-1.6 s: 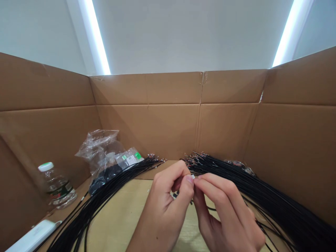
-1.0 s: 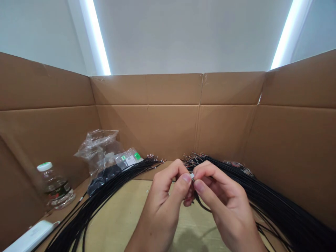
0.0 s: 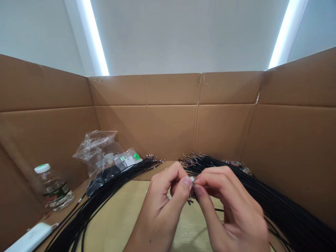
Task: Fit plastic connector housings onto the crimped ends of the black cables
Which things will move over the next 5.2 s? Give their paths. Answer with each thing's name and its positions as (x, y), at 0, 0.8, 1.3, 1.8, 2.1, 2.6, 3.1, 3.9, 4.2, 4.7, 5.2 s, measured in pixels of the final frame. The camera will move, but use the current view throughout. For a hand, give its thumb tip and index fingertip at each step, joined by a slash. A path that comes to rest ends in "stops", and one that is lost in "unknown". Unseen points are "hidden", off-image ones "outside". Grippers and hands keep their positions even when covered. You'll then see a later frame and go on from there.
small white connector housing: (192, 179) (189, 179) (186, 176) (189, 182) (189, 180) (185, 176) (185, 172) hidden hidden hidden (189, 167)
black cable with crimped ends: (218, 209) (192, 196) (194, 203) (192, 200) (195, 209) (188, 190) (189, 178) (190, 174) (190, 175) (189, 172) (192, 171)
left hand: (191, 173)/(186, 198) (187, 174)/(182, 194) (186, 172)/(182, 196) (194, 176)/(185, 202) (190, 177)/(183, 203) (185, 171)/(179, 192) (187, 170)/(182, 184) (185, 172)/(191, 183) (185, 172)/(194, 182) (182, 169)/(190, 175) (193, 169)/(192, 176)
right hand: (201, 182)/(196, 193) (197, 186)/(191, 181) (186, 179)/(185, 190) (189, 185)/(187, 196) (191, 181)/(189, 193) (192, 184)/(186, 181) (195, 178)/(191, 186) (192, 175)/(189, 183) (189, 178)/(184, 184) (188, 172)/(187, 174) (192, 172)/(192, 179)

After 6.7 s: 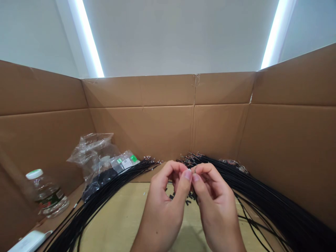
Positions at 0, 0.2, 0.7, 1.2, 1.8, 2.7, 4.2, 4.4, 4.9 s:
black cable with crimped ends: (193, 172) (192, 177) (183, 187) (184, 190) (191, 174) (189, 175) (208, 208) (207, 208) (205, 206)
left hand: (189, 170)/(191, 179) (188, 172)/(188, 177) (182, 171)/(185, 183) (179, 170)/(183, 180) (188, 171)/(191, 179) (185, 171)/(186, 185) (185, 171)/(187, 190) (186, 170)/(187, 191) (186, 171)/(185, 192)
right hand: (189, 169)/(190, 178) (187, 175)/(186, 183) (183, 177)/(178, 188) (183, 172)/(178, 179) (192, 173)/(189, 182) (193, 179)/(187, 181) (198, 179)/(193, 182) (198, 183)/(191, 182) (196, 183)/(190, 181)

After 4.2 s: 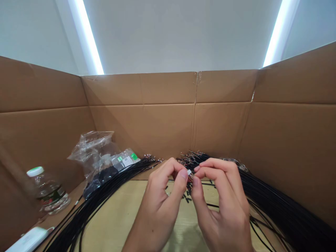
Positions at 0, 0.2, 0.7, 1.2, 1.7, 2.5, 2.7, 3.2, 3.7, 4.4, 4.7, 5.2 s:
small white connector housing: (189, 172) (189, 172) (190, 173) (190, 174) (191, 176) (187, 172) (189, 174) (190, 175) (185, 168) (188, 169) (190, 166) (188, 165)
black cable with crimped ends: (211, 205) (209, 205) (208, 204) (208, 203) (209, 203) (210, 204) (209, 203) (207, 202) (189, 176) (190, 174) (192, 172) (194, 182)
left hand: (187, 168)/(189, 187) (188, 168)/(189, 188) (188, 168)/(187, 189) (188, 169)/(186, 189) (189, 172)/(188, 191) (185, 168)/(186, 188) (188, 169)/(187, 190) (188, 171)/(188, 191) (183, 166)/(185, 183) (187, 165)/(189, 184) (194, 177)/(192, 179) (190, 170)/(191, 177)
right hand: (200, 177)/(195, 179) (200, 180)/(193, 179) (198, 181)/(192, 178) (197, 180)/(192, 178) (198, 180)/(192, 178) (197, 177)/(193, 182) (199, 179)/(192, 182) (200, 179)/(193, 180) (195, 175)/(190, 175) (190, 174)/(189, 176) (194, 171)/(192, 174) (195, 170)/(193, 167)

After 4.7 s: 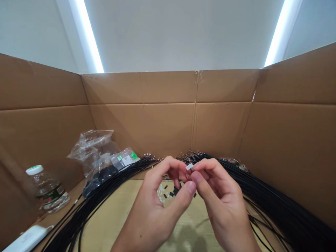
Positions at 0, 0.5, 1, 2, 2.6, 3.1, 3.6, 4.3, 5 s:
small white connector housing: (190, 167) (187, 165) (179, 158) (177, 157) (178, 158) (182, 160) (178, 169) (179, 173) (182, 169)
black cable with crimped ends: (192, 173) (193, 183) (188, 171) (186, 169) (186, 168) (192, 181) (188, 176) (188, 177) (189, 170)
left hand: (194, 177)/(192, 180) (190, 170)/(190, 178) (179, 166)/(178, 174) (182, 167)/(186, 174) (185, 166)/(189, 175) (187, 166)/(190, 178) (185, 168)/(187, 174) (187, 170)/(191, 177) (186, 166)/(191, 169)
right hand: (194, 171)/(192, 175) (195, 170)/(192, 168) (187, 171)/(183, 177) (181, 172)/(183, 176) (185, 169)/(185, 172) (195, 167)/(191, 174) (187, 168)/(190, 177) (185, 171)/(183, 180) (190, 169)/(186, 172)

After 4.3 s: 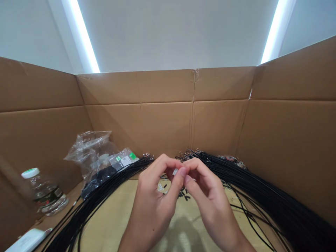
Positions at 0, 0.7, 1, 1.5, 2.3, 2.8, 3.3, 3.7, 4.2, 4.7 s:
small white connector housing: (175, 172) (178, 167) (180, 165) (178, 169) (180, 172) (180, 173) (180, 171) (179, 171) (176, 173) (172, 174)
black cable with crimped ends: (185, 175) (185, 168) (186, 169) (205, 202) (200, 200) (199, 199) (197, 199) (184, 175) (205, 200) (182, 171)
left hand: (183, 168)/(187, 175) (183, 164)/(188, 167) (181, 164)/(184, 179) (178, 164)/(176, 186) (179, 166)/(175, 189) (180, 168)/(175, 188) (181, 167)/(177, 187) (178, 168)/(175, 188) (180, 170)/(183, 179) (178, 169)/(181, 180)
right hand: (182, 170)/(180, 179) (187, 167)/(183, 171) (189, 167)/(188, 173) (190, 177)/(185, 179) (188, 182)/(182, 177) (188, 184)/(181, 178) (182, 173)/(182, 182) (187, 174)/(188, 184) (191, 173)/(186, 177) (183, 171)/(181, 178)

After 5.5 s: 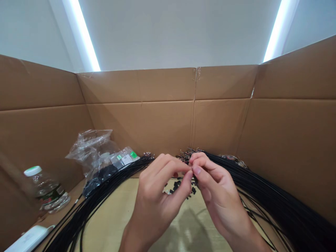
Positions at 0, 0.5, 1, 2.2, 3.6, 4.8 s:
black cable with crimped ends: (193, 175) (193, 171) (192, 173) (207, 198) stops
left hand: (187, 169)/(193, 177) (185, 169)/(186, 181) (186, 172)/(187, 183) (185, 175)/(186, 188) (184, 171)/(182, 184) (184, 166)/(182, 181)
right hand: (192, 165)/(191, 174) (194, 168)/(194, 177) (195, 169)/(194, 178) (192, 174)/(189, 182) (194, 173)/(191, 181) (192, 175)/(185, 176)

